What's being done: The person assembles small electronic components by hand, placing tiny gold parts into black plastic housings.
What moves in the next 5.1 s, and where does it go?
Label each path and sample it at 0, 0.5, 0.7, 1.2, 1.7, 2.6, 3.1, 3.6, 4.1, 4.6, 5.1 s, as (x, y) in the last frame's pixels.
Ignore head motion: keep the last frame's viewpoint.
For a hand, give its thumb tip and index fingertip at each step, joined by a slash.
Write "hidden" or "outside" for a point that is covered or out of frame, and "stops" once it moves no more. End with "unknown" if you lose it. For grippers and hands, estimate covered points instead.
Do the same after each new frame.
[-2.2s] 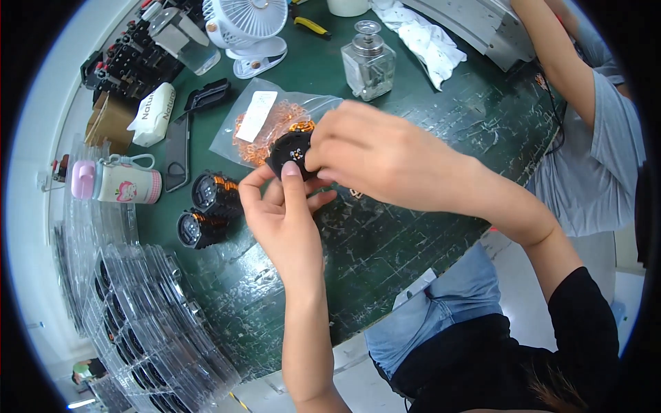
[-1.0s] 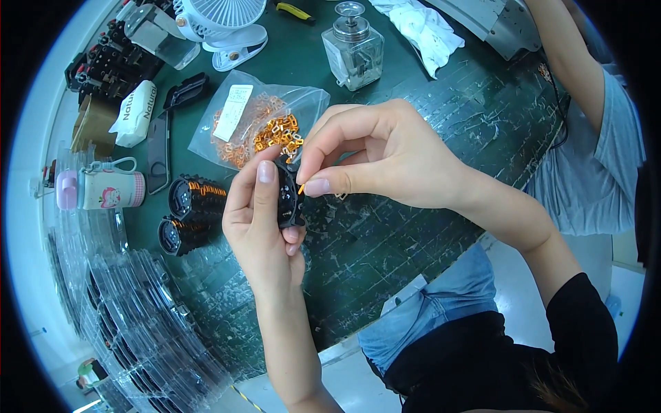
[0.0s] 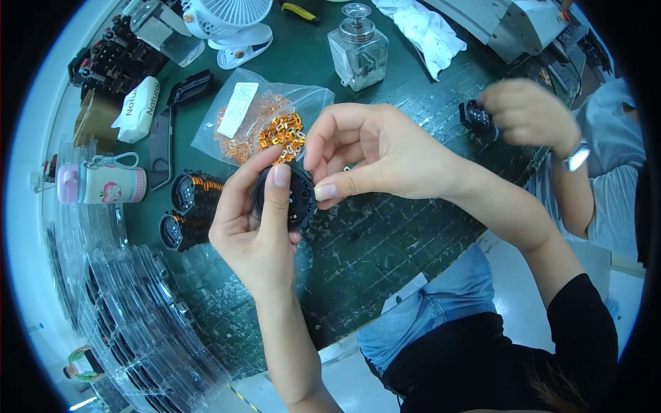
black round watch case: (288, 199) (272, 206) (265, 208) (270, 207) hidden hidden hidden hidden hidden hidden hidden
black round watch case: (477, 118) (477, 118) (473, 119) (466, 120) (298, 150) hidden hidden (313, 181) (291, 190) stops
left hand: (280, 167)/(271, 152) (266, 182)/(246, 165) (257, 183)/(247, 177) (258, 181)/(247, 178) (282, 161)/(264, 158) (280, 160)/(282, 152) (285, 162)/(285, 148) (291, 155)/(289, 147) (266, 164)/(270, 154) (269, 162)/(272, 151) (265, 164)/(267, 153)
right hand: (324, 197)/(315, 165) (324, 206)/(305, 165) (415, 137)/(407, 114) (482, 142)/(482, 131) (365, 172)/(363, 156) (353, 185)/(349, 175) (355, 184)/(352, 171) (330, 118)/(318, 106) (328, 186)/(319, 169) (330, 185)/(322, 175) (320, 189)/(316, 177)

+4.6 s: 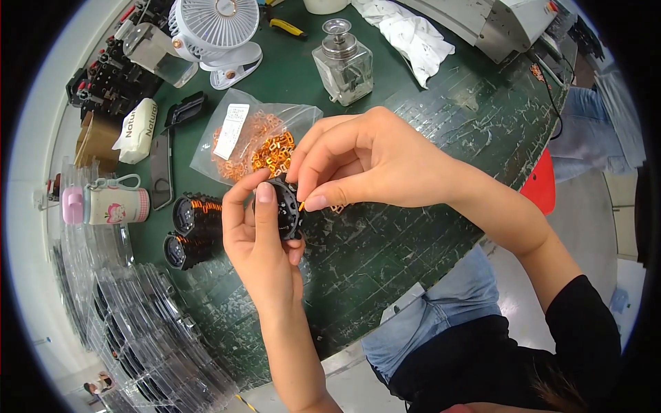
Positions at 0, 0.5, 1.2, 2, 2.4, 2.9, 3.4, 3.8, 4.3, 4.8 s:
black round watch case: (284, 210) (280, 211) (289, 222) (266, 225) (263, 225) (265, 223) (279, 223) (292, 227) (259, 221) (259, 224)
tiny gold part: (302, 206) (296, 208) (311, 231) hidden hidden hidden (249, 229) (246, 229) (241, 229) hidden
left hand: (260, 185)/(264, 173) (257, 187)/(258, 176) (279, 195)/(274, 186) (251, 205)/(243, 206) (279, 226)/(233, 203) (279, 237)/(244, 200) (236, 233)/(275, 187) (195, 243)/(297, 185) (224, 233)/(248, 185) (278, 229)/(240, 200)
right hand: (318, 205)/(310, 195) (309, 209)/(305, 197) (319, 227)/(288, 183) (334, 182)/(327, 167) (333, 179)/(326, 166) (332, 185)/(324, 169) (308, 242)/(266, 172) (311, 257)/(274, 174) (310, 239)/(274, 173) (312, 201)/(284, 164)

